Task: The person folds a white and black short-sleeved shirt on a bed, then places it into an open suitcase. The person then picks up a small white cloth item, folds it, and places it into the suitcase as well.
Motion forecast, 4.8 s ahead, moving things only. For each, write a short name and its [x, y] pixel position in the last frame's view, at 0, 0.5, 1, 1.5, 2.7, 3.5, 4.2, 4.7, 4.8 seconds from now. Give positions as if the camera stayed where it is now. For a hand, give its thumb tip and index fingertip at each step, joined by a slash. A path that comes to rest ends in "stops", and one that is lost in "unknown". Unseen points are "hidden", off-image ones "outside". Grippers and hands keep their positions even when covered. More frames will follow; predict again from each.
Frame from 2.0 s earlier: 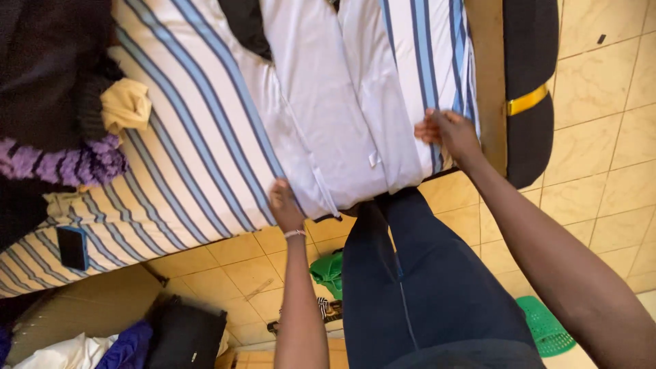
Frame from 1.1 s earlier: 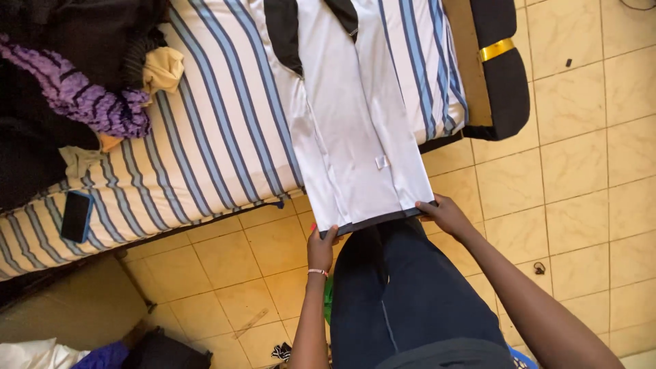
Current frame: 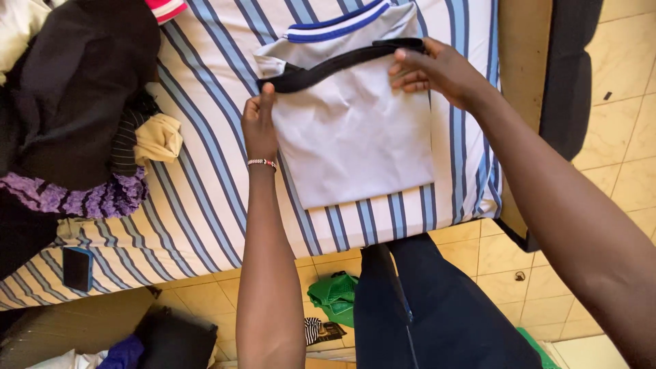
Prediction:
white and black short-sleeved shirt: [351, 118] [345, 114] [347, 98] [345, 102] [381, 241] [374, 220] [357, 98] [360, 118] [360, 118]
left hand: [271, 89]/[272, 103] [269, 88]/[260, 80] [264, 81]/[244, 63] [322, 164]/[311, 148] [336, 300]/[337, 286] [325, 216]/[310, 194] [312, 164]/[312, 149] [286, 169]/[290, 160] [281, 153]/[289, 151]
right hand: [403, 57]/[402, 58] [402, 37]/[404, 40] [418, 21]/[421, 1] [397, 126]/[395, 112] [434, 276]/[424, 265] [410, 202]/[416, 180] [416, 134]/[413, 117] [448, 102]/[448, 100] [447, 91]/[439, 95]

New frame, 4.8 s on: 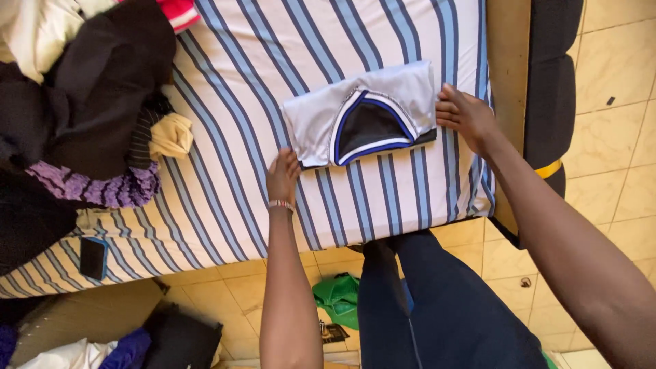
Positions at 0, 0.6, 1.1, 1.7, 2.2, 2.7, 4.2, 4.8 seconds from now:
white and black short-sleeved shirt: [361, 115] [363, 198] outside outside outside hidden outside outside
left hand: [284, 148]/[292, 148] [307, 220]/[300, 210] outside outside outside outside outside outside
right hand: [444, 88]/[437, 94] [423, 188]/[417, 183] outside outside outside outside outside outside

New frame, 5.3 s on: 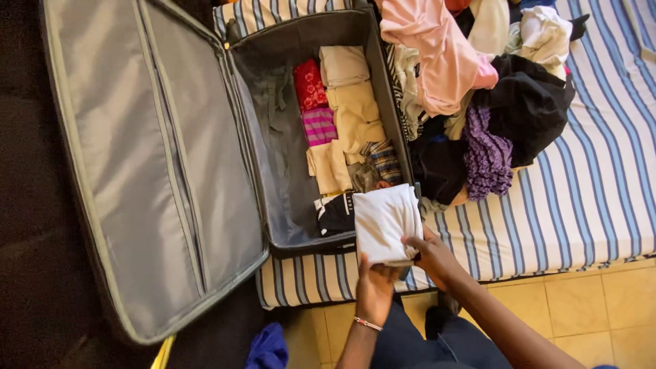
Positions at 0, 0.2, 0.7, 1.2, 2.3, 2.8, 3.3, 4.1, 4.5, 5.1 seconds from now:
white and black short-sleeved shirt: [387, 223] [380, 218] [354, 179] [338, 80] [330, 50] [330, 50] [330, 50] [330, 50] hidden hidden
small white lace underwear: [407, 80] [407, 80] [407, 80] [407, 80] [407, 80] [378, 61] [416, 146] outside outside outside
left hand: [363, 257]/[378, 246] [377, 241]/[384, 232] [358, 207]/[355, 203] [331, 100]/[326, 92] [395, 164]/[395, 166] [381, 94]/[377, 91] [406, 176]/[402, 177] outside outside outside
right hand: [406, 246]/[399, 232] [393, 235]/[389, 228] [382, 200]/[380, 200] [389, 163]/[387, 161] [422, 189]/[423, 189] [439, 204]/[437, 203] [458, 246]/[450, 243] outside outside outside

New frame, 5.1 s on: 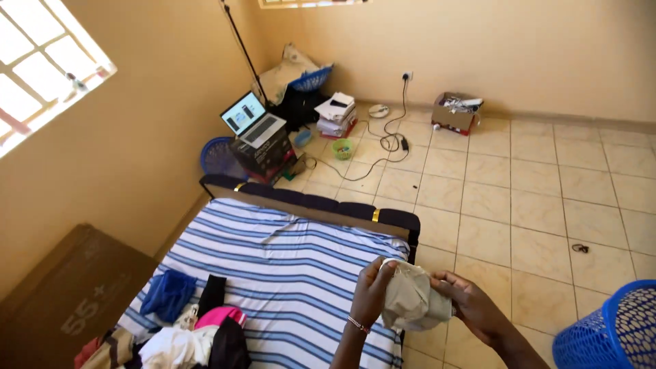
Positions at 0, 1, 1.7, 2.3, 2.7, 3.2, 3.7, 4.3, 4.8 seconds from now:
small white lace underwear: [413, 297] [342, 198] [346, 189] [334, 187] [337, 204] [357, 193] [357, 194] [352, 197] [326, 180]
left hand: [392, 262]/[397, 271] [330, 192]/[337, 188] [316, 180]/[328, 185] [329, 183]/[342, 190] [336, 182]/[342, 194] [353, 214]/[352, 213] [312, 207]/[314, 207] [328, 211]/[337, 207] [338, 193]/[350, 194]
right hand: [436, 278]/[423, 280] [393, 201]/[390, 208] [399, 194]/[390, 203] [393, 192]/[392, 194] [375, 212]/[372, 219] [407, 194]/[399, 184] [423, 187]/[421, 187] [417, 191]/[412, 192] [389, 206]/[382, 209]

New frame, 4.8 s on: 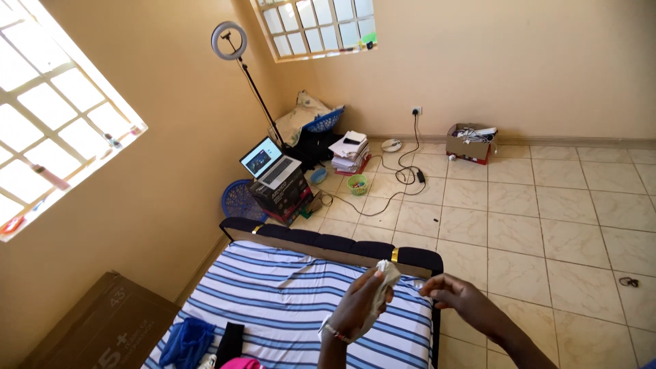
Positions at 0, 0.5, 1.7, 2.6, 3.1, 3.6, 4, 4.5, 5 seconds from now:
small white lace underwear: [383, 289] [442, 291] [426, 303] [409, 312] [418, 302] [419, 299] [417, 286] [415, 305] [421, 326]
left hand: [381, 275]/[391, 274] [453, 303]/[439, 300] [439, 348]/[406, 360] [463, 338]/[447, 335] [456, 350]/[440, 347] [432, 328]/[400, 334] outside/[388, 368] [412, 353]/[396, 357] [450, 333]/[442, 326]
right hand: [434, 290]/[425, 291] [454, 253]/[435, 263] [438, 256]/[428, 262] [444, 279]/[421, 288] [442, 270]/[417, 275] [437, 273]/[419, 289] [444, 251]/[429, 257] [462, 260]/[415, 274] [467, 262]/[417, 278]

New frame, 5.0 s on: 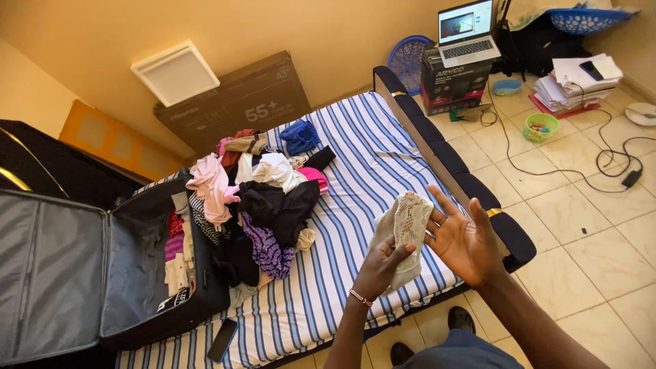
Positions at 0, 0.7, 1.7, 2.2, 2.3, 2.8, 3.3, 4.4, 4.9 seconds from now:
small white lace underwear: [406, 236] [397, 248] [414, 237] [399, 215] [396, 212] [399, 221] [397, 224] [425, 203] [422, 234]
left hand: [411, 244]/[415, 242] [367, 233]/[384, 232] [366, 211]/[379, 213] [367, 219]/[370, 225] [364, 218]/[368, 223] [391, 265]/[387, 271] [396, 256]/[393, 262] [419, 205]/[420, 208] [397, 188]/[404, 191]
right hand: [477, 200]/[427, 188] [421, 239]/[423, 239] [455, 220]/[448, 213] [422, 176]/[422, 174] [423, 173]/[423, 172] [442, 234]/[446, 236] [422, 243]/[425, 239] [439, 197]/[434, 200] [425, 239]/[423, 236]

